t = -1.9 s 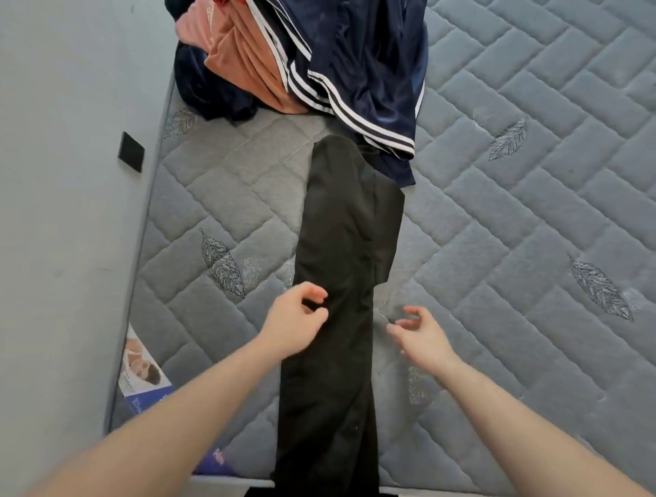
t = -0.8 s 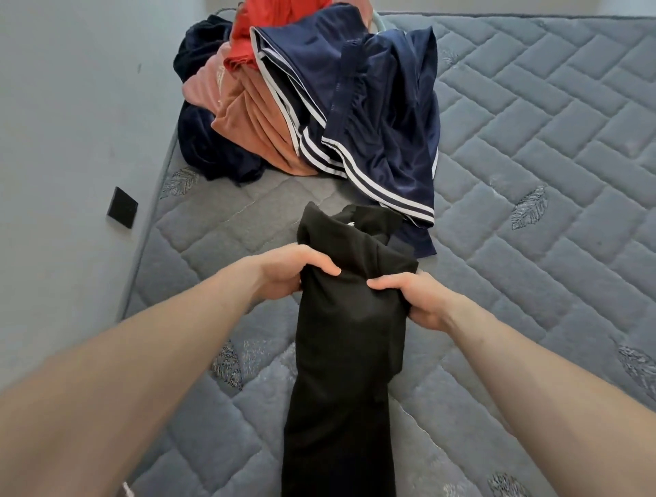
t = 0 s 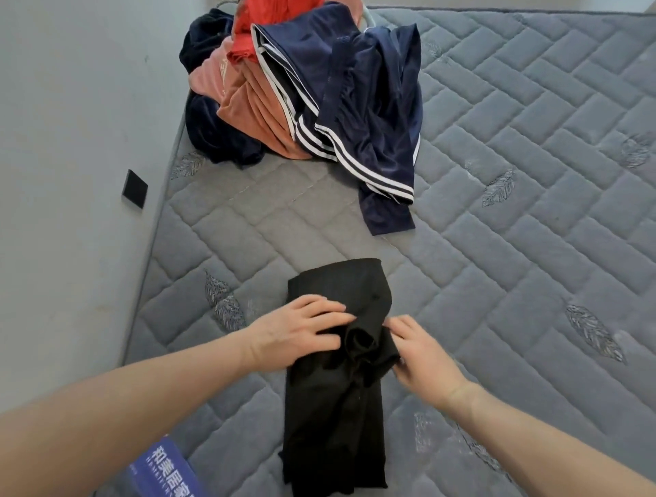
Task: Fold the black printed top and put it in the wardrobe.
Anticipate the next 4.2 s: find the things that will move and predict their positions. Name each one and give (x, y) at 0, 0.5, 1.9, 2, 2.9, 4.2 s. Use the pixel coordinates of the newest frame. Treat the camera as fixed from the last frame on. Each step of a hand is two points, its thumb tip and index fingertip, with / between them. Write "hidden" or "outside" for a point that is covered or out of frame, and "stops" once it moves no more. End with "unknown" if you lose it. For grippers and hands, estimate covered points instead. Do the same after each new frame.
black top: (338, 374) (336, 399) (348, 441) (343, 444) (355, 489) hidden
left hand: (319, 338)/(335, 343) (299, 475)/(330, 463) outside/(358, 475) outside/(358, 472) (345, 495)/(329, 455) unknown
right hand: (395, 360)/(373, 346) (411, 478)/(381, 457) outside/(415, 459) (378, 470)/(407, 427) outside/(385, 474) unknown

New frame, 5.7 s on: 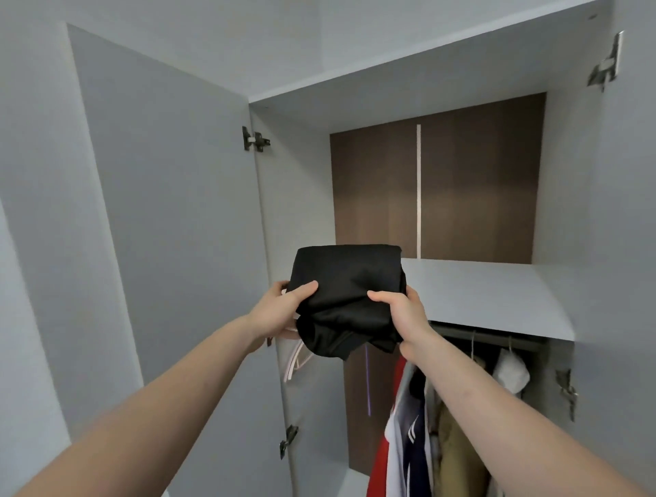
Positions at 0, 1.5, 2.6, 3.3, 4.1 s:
black top: (346, 297) (460, 248) (473, 233) (425, 250) hidden
left hand: (319, 283)/(298, 285) (416, 280)/(405, 263) (395, 289)/(389, 282) (263, 369)/(268, 347) unknown
right hand: (366, 294)/(383, 280) (487, 271)/(471, 238) (466, 264)/(472, 237) (308, 334)/(303, 309) unknown

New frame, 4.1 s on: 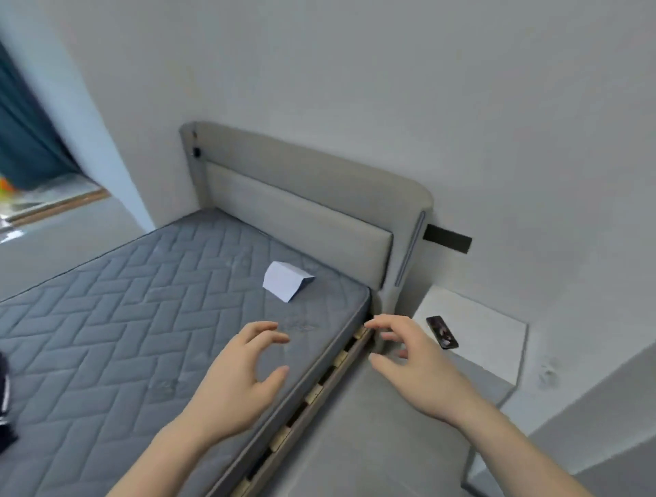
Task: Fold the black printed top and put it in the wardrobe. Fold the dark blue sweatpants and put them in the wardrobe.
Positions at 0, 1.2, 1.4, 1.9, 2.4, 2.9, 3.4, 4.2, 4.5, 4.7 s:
dark blue sweatpants with white stripes: (4, 405) (4, 405) (4, 405) (4, 405) (9, 389) (38, 418) outside outside outside outside
left hand: (280, 371)/(285, 347) outside outside outside outside outside outside outside outside outside
right hand: (367, 356)/(359, 328) outside outside outside outside outside outside outside outside outside

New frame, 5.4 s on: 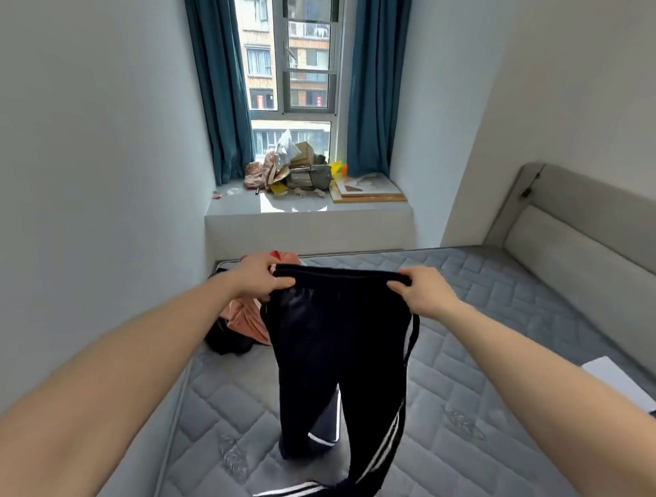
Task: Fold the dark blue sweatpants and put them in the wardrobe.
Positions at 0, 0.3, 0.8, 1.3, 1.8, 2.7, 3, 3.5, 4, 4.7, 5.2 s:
dark blue sweatpants with white stripes: (340, 354) (351, 166) (336, 219) (333, 311) (348, 259) (351, 276) (357, 430) outside outside outside outside
left hand: (294, 282)/(286, 284) (303, 34)/(296, 40) (296, 124)/(263, 139) (292, 217)/(276, 220) (299, 139)/(285, 140) (309, 233)/(293, 241) (306, 437)/(278, 444) outside outside outside outside
right hand: (388, 280)/(394, 288) (448, 76)/(437, 77) (427, 149)/(437, 158) (400, 211)/(411, 219) (412, 144)/(414, 145) (430, 237)/(429, 237) (421, 426)/(426, 433) outside outside outside outside

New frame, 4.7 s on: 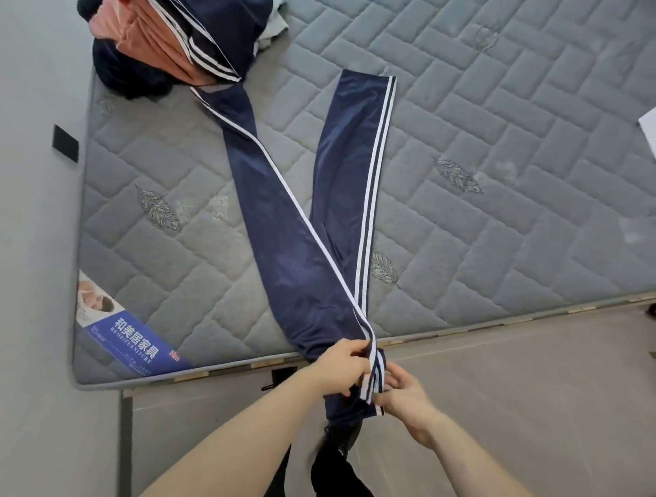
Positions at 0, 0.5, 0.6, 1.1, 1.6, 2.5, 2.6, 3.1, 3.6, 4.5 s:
dark blue sweatpants with white stripes: (323, 277) (313, 253) (311, 246) (298, 221) (321, 217) (313, 180) (321, 176) (336, 181) (344, 156) (347, 127)
left hand: (364, 366)/(370, 345) (268, 314)/(276, 305) (258, 282)/(263, 272) (246, 238)/(242, 220) (253, 219)/(245, 196) (256, 201)/(262, 187) (252, 194)/(260, 187) (288, 166)/(256, 138) (289, 165)/(256, 131) (290, 161)/(257, 123)
right hand: (373, 406)/(366, 365) (361, 347)/(363, 331) (341, 306)/(348, 293) (295, 232)/(298, 232) (361, 228)/(361, 227) (304, 104)/(299, 108) (348, 97)/(343, 97) (349, 130)/(347, 109) (385, 74)/(387, 78) (371, 20)/(369, 11)

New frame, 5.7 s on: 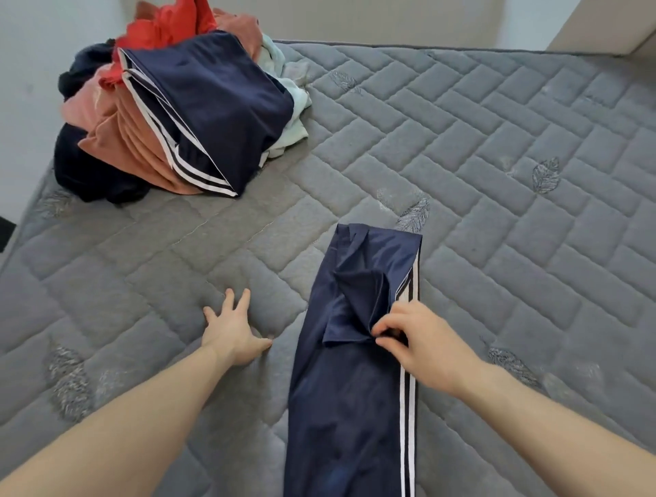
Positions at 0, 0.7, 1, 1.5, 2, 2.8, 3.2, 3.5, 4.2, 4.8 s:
dark blue sweatpants with white stripes: (354, 364) (360, 402) (360, 404) (355, 397) (364, 433) outside outside outside outside outside
left hand: (273, 338)/(243, 286) (328, 362)/(327, 361) (321, 390)/(304, 391) (358, 293)/(307, 263) (357, 334)/(345, 295) outside outside/(356, 431) (336, 486)/(336, 442) outside outside
right hand: (376, 334)/(371, 333) (393, 428)/(394, 410) (399, 452)/(400, 447) (386, 288)/(431, 279) (402, 348)/(401, 322) outside outside outside outside outside

